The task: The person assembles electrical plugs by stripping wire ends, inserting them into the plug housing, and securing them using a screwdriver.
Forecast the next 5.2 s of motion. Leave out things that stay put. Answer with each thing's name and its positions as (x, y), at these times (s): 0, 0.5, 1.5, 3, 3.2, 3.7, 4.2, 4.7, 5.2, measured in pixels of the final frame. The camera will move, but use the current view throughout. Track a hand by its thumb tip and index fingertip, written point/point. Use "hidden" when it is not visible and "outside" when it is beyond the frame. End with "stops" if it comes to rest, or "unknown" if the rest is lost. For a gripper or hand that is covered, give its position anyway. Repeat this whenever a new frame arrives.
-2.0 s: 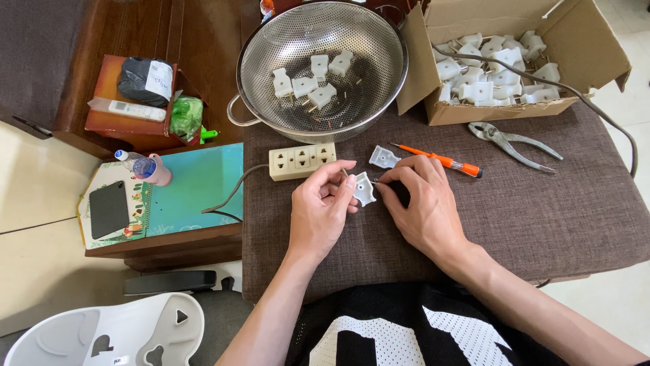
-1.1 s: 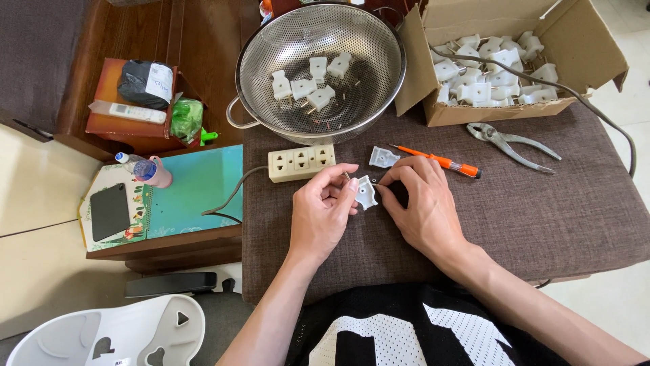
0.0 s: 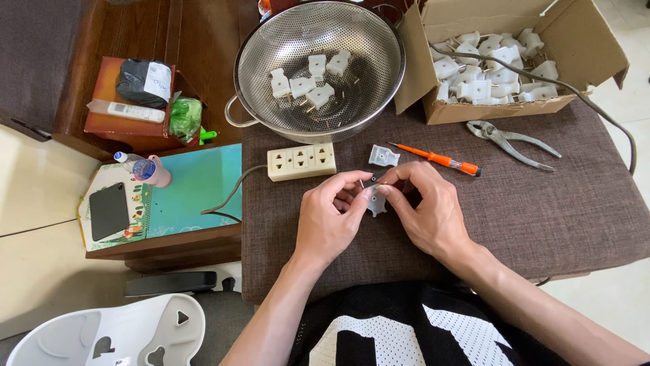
right hand: (382, 186)/(384, 182) (380, 186)/(383, 184) (382, 188)/(379, 179) (383, 183)/(374, 178) (384, 183)/(376, 179) (383, 185)/(377, 181) (382, 185)/(375, 182) (383, 185)/(373, 185) (382, 184)/(370, 180)

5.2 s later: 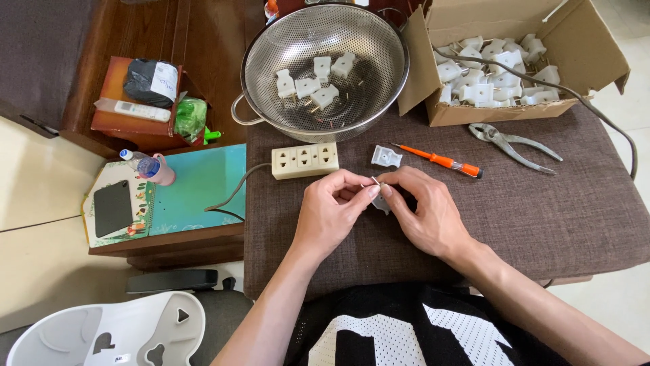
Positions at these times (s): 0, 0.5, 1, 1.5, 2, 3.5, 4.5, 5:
white plug housing half with pin: (380, 201) (380, 203) (380, 195) (355, 173) (358, 176) (366, 194) stops
white plug cover half: (386, 157) (386, 157) (386, 157) (391, 156) (394, 164) (369, 189) stops
metal plug pin: (376, 181) (377, 181) (374, 178) (342, 161) (345, 163) (356, 180) (359, 177) (361, 175)
left hand: (376, 190)/(373, 182) (378, 192)/(374, 177) (371, 188)/(374, 171) (341, 169)/(340, 152) (345, 171)/(343, 155) (356, 189)/(357, 171) (355, 178)/(366, 164) (349, 183)/(361, 163)
right hand: (384, 185)/(373, 181) (383, 184)/(374, 179) (389, 177)/(379, 165) (398, 169)/(401, 162) (412, 161)/(408, 155) (369, 200)/(372, 181) (371, 201)/(378, 180) (370, 201)/(378, 181)

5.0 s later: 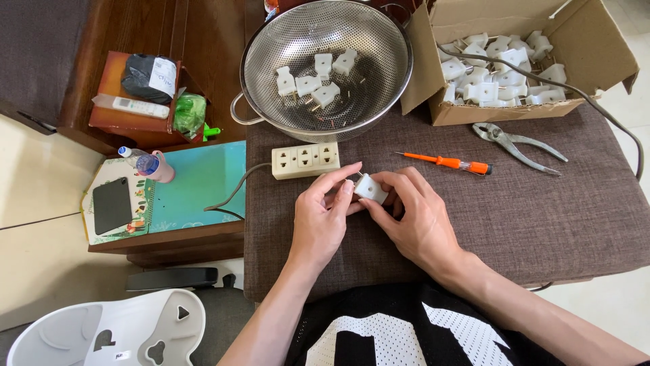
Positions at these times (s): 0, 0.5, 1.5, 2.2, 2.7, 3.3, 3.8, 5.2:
white plug housing half with pin: (370, 192) (369, 193) (371, 189) (370, 189) (369, 191) (370, 193) (371, 192) (357, 181)
white plug cover half: (372, 189) (371, 189) (373, 185) (372, 185) (370, 187) (372, 189) (373, 188) (360, 179)
metal plug pin: (361, 174) (361, 174) hidden (355, 171) hidden hidden hidden (351, 160)
left hand: (349, 182)/(361, 161) (348, 182)/(360, 159) (355, 184)/(361, 161) (359, 177)/(358, 160) (354, 174)/(364, 166) (356, 174)/(362, 170) (358, 176)/(363, 171) (363, 183)/(355, 162)
right hand: (369, 201)/(378, 180) (368, 200)/(379, 179) (371, 195)/(375, 173) (370, 196)/(370, 172) (369, 198)/(370, 174) (368, 200)/(375, 177) (369, 198)/(374, 175) (380, 183)/(372, 184)

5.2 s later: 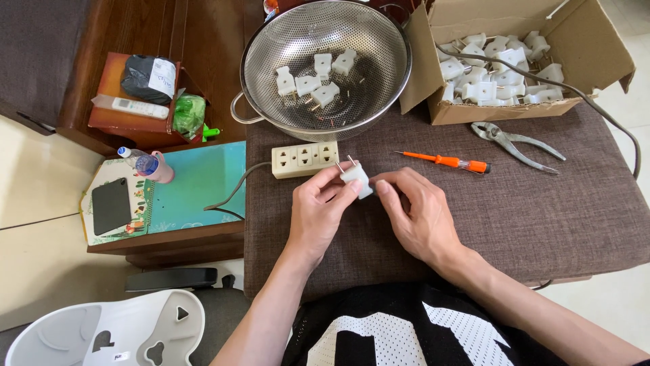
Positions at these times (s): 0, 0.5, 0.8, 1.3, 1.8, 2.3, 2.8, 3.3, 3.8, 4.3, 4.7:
white plug housing half with pin: (356, 181) (351, 180) (350, 180) (354, 180) (370, 185) (373, 188) (373, 192) (374, 190) (373, 194) (357, 176) (359, 177)
white plug cover half: (359, 179) (352, 181) (352, 181) (355, 181) (372, 183) (376, 186) (375, 190) (376, 188) (373, 193) (357, 173) (359, 174)
metal plug pin: (350, 160) (348, 156) (348, 157) (353, 158) (379, 168) (386, 174) (387, 178) (382, 173) (378, 168) stops
left hand: (362, 183)/(354, 163) (352, 180)/(351, 162) (353, 180)/(351, 161) (358, 181)/(353, 161) (369, 197)/(365, 167) (369, 197)/(373, 167) (366, 191)/(374, 172) (376, 194)/(379, 181) (377, 199)/(379, 183) (359, 181)/(356, 170) (362, 183)/(357, 172)
right hand: (379, 183)/(371, 184) (382, 188)/(374, 176) (380, 185)/(380, 179) (380, 185)/(386, 186) (377, 187)/(382, 186) (378, 188)/(390, 160) (380, 189)/(380, 156) (383, 184)/(377, 162) (381, 181)/(379, 160) (399, 173)/(394, 159) (406, 177)/(401, 171)

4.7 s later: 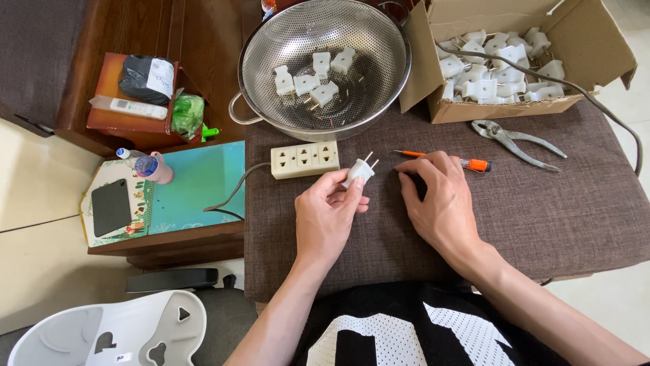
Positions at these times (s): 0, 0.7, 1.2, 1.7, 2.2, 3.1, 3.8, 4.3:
white plug housing half with pin: (357, 176) (360, 176) (368, 179) (369, 181) (371, 182) (374, 186) (348, 168) (341, 162)
white plug cover half: (357, 173) (361, 174) (370, 181) (371, 183) (373, 184) (376, 189) (350, 169) (343, 163)
metal plug pin: (374, 164) (377, 167) hidden hidden hidden hidden (365, 157) (356, 149)
orange screwdriver: (447, 160) (447, 160) (447, 160) (447, 160) (447, 160) (447, 160) (447, 160) (434, 166)
left hand: (361, 182)/(356, 172) (364, 182)/(358, 174) (372, 190)/(366, 180) (373, 193)/(370, 183) (372, 196)/(371, 184) (373, 203)/(376, 186) (352, 177)/(350, 174) (346, 168)/(341, 165)
right hand: (405, 176)/(400, 170) (401, 174)/(407, 175) (383, 189)/(381, 187) (389, 186)/(387, 186) (386, 188)/(384, 188) (381, 193)/(380, 172) (434, 173)/(435, 148) (436, 169)/(432, 162)

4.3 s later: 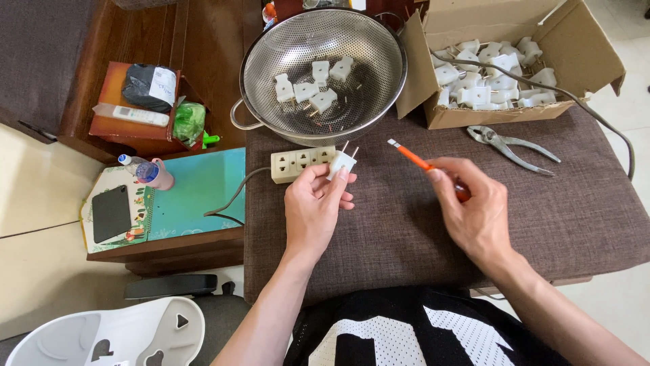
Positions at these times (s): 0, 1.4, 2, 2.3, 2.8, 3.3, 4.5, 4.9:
white plug cover half: (342, 167) (353, 176) stops
orange screwdriver: (430, 169) (402, 189) (402, 185) (402, 183) (402, 184) (402, 186) (401, 190) (401, 191)
left hand: (345, 171)/(340, 169) (356, 186)/(351, 176) stops
right hand: (432, 172)/(428, 165) (411, 189)/(402, 185) (408, 191)/(413, 181) (414, 185)/(414, 174) (409, 189)/(413, 183) (410, 189)/(414, 186) (404, 195)/(402, 192) (403, 196)/(403, 195)

